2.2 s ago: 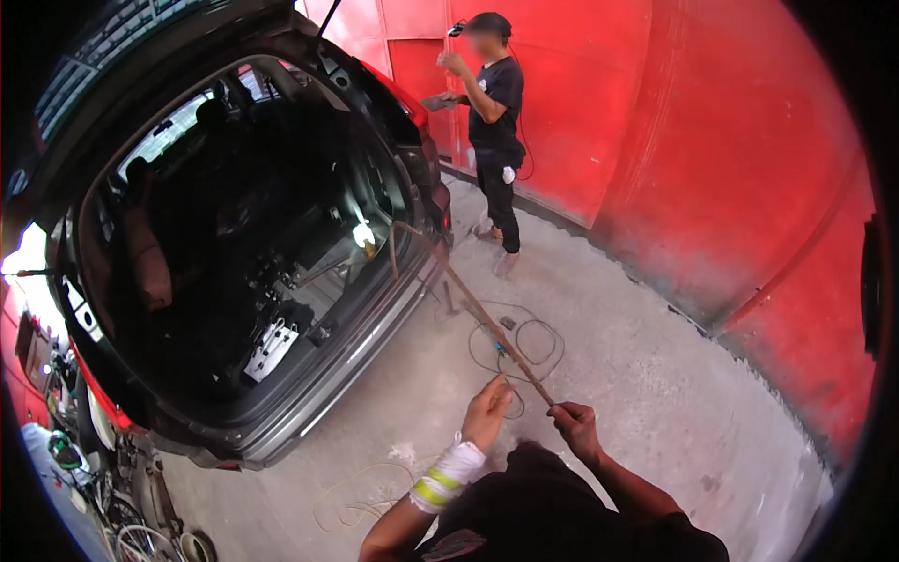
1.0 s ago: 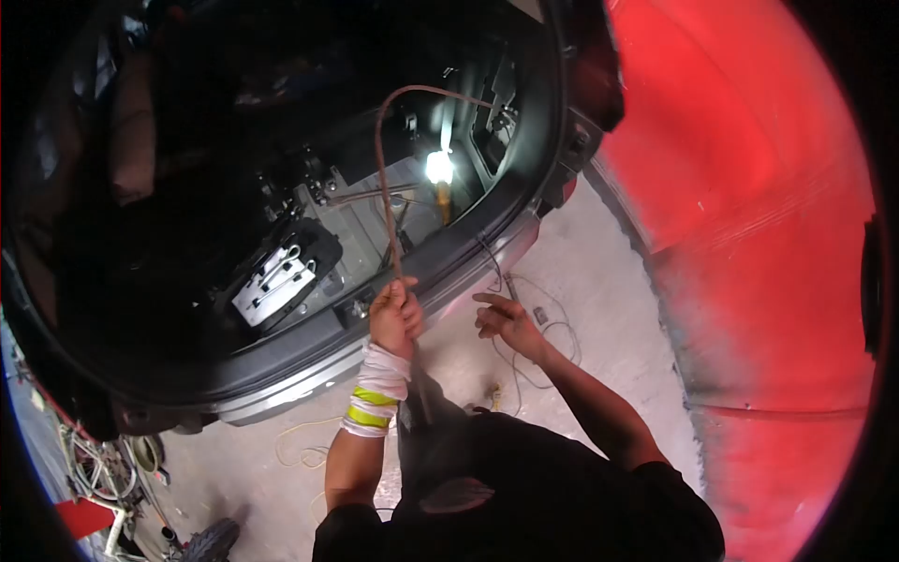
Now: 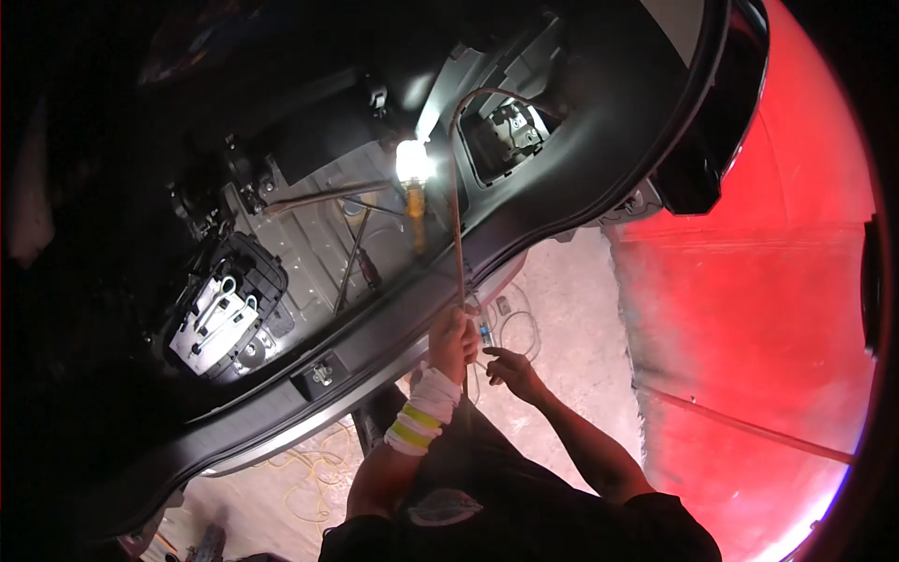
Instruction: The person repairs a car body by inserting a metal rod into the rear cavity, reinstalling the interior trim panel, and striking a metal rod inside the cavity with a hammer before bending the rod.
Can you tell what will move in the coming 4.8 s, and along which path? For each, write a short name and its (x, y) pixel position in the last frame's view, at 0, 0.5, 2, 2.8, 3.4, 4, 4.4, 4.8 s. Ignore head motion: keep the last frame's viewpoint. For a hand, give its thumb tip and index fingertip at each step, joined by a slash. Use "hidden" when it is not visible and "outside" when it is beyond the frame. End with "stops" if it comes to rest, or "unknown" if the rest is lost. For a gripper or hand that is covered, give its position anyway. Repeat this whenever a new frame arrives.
long bent rusty metal rod: (457, 232) (454, 234) (450, 181) (435, 97) (425, 82) (435, 98) (438, 92) (443, 79)
left hand: (460, 309)/(469, 316) (440, 282)/(453, 289) (407, 214)/(406, 214) (414, 104)/(415, 119) (407, 88)/(410, 106) (416, 108)/(413, 120) (414, 103)/(408, 103) (427, 88)/(420, 89)
right hand: (492, 364)/(487, 352) (531, 372)/(524, 361) (467, 342)/(462, 331) (478, 364)/(472, 356) (473, 358)/(468, 351) (476, 365)/(472, 359) (487, 373)/(483, 368) (496, 376)/(493, 369)

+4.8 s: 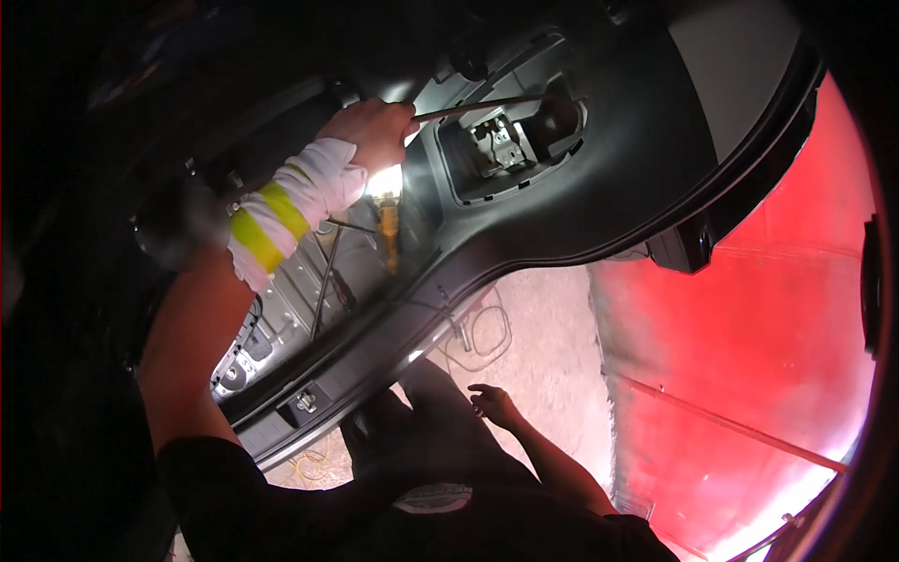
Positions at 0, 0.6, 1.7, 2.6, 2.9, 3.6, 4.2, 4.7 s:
long bent rusty metal rod: (428, 117) (421, 125) (409, 141) (449, 100) (450, 90) (439, 108) (430, 152) (406, 170)
left hand: (410, 129)/(401, 126) (398, 137)/(387, 132) (377, 164)/(382, 160) (421, 109)/(417, 102) (419, 96)/(417, 92) (406, 119)/(384, 117) (423, 161)/(399, 154) (383, 191)/(371, 208)
right hand: (473, 399)/(469, 390) (505, 376)/(501, 368) (490, 198)/(466, 187) (514, 94)/(503, 91) (517, 88)/(505, 83) (505, 320)/(490, 313) (516, 377)/(509, 364) (558, 381)/(553, 369)

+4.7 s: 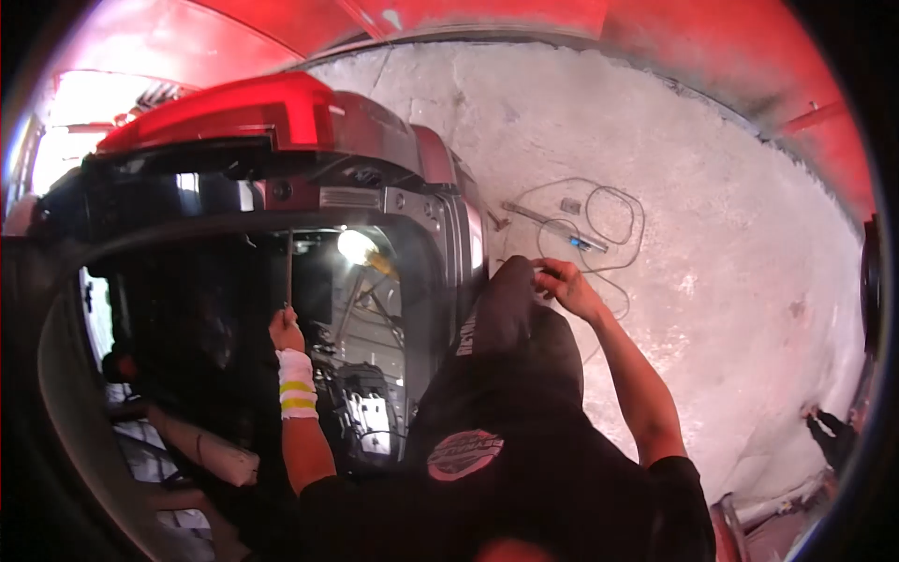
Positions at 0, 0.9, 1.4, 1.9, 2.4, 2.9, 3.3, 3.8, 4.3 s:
long bent rusty metal rod: (288, 288) (293, 308) (298, 296) (340, 262) (337, 262) (228, 281) (246, 279) (231, 282) (239, 288)
left hand: (288, 308)/(293, 318) (295, 298)/(293, 305) (284, 286)/(294, 286) (337, 143)/(335, 132) (337, 124)/(336, 113) (340, 189)/(341, 177) (327, 189)/(327, 178) (314, 188)/(312, 178) (306, 186)/(304, 176)
right hand: (540, 278)/(534, 267) (303, 309)/(309, 295) (272, 267)/(281, 255) (243, 283)/(254, 268) (238, 288)/(249, 267) (220, 288)/(234, 278) (239, 277)/(246, 258) (223, 280)/(239, 253) (234, 282)/(244, 260)

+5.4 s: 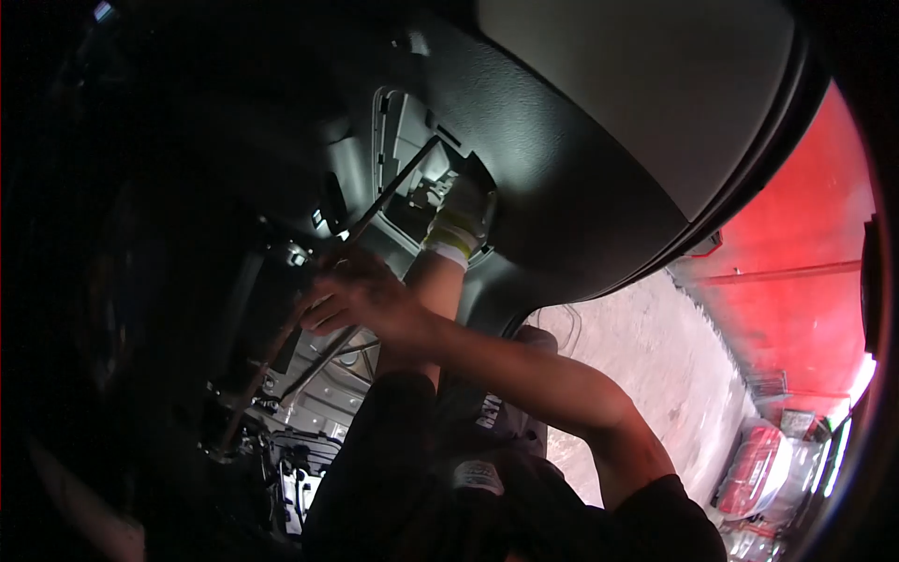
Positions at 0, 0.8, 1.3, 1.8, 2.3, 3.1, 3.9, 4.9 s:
long bent rusty metal rod: (316, 281) (380, 319) (383, 358) (423, 469) (547, 422) (461, 384) (451, 364) (386, 373)
left hand: (451, 170)/(438, 153) (368, 365)/(393, 359) (358, 430)/(368, 419) (420, 492)/(436, 483) (450, 382)/(460, 362) (416, 327)/(436, 326) (422, 263)/(421, 273) (409, 261)/(408, 268)
right hand: (327, 275)/(318, 267) (381, 354)/(377, 324) (383, 360)/(372, 348) (415, 435)/(409, 374) (534, 420)/(533, 375) (496, 432)/(471, 406) (426, 415)/(417, 382) (375, 456)/(378, 415)

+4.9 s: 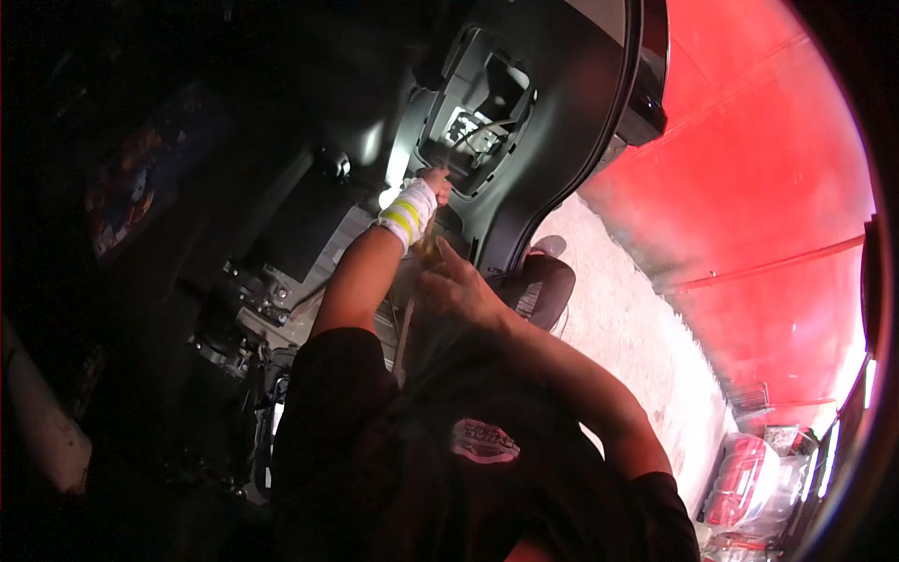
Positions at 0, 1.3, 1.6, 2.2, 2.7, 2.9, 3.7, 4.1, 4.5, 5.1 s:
long bent rusty metal rod: (427, 239) (434, 166) (448, 158) hidden hidden hidden hidden hidden hidden hidden
left hand: (447, 167)/(445, 173) (445, 156)/(448, 158) (449, 160)/(447, 164) (418, 185)/(420, 190) (419, 163)/(420, 169) stops
right hand: (428, 276)/(430, 245) (571, 233)/(565, 231) (601, 201)/(600, 195) (616, 150)/(609, 142) (613, 159)/(608, 148) (612, 155)/(608, 143) (617, 155)/(607, 146) (615, 156)/(606, 146) (618, 152)/(611, 141) (626, 144)/(612, 136)

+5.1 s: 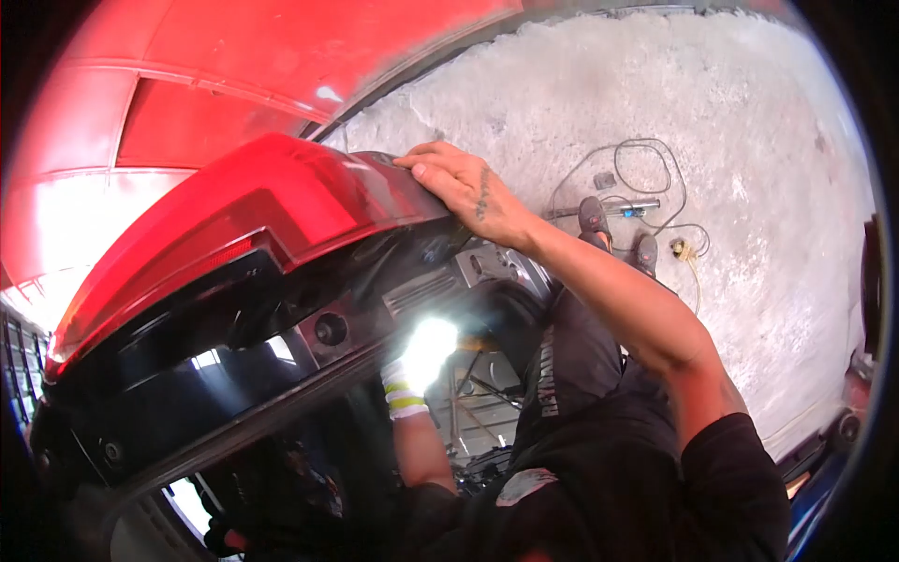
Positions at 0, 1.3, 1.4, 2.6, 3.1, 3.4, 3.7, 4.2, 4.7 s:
left hand: (389, 330)/(397, 324) (382, 307)/(392, 300) (388, 299)/(397, 294) (384, 306)/(393, 300) (382, 307)/(385, 313) (371, 314)/(376, 317) (366, 324)/(370, 325) (376, 324)/(381, 321) (376, 312)/(384, 303)
right hand: (423, 167)/(403, 166) (427, 179)/(419, 170) (428, 176)/(419, 169) (441, 174)/(445, 169) (439, 183)/(418, 176) (456, 185)/(434, 168) (459, 180)/(433, 162) (435, 183)/(415, 169) (445, 194)/(433, 197)

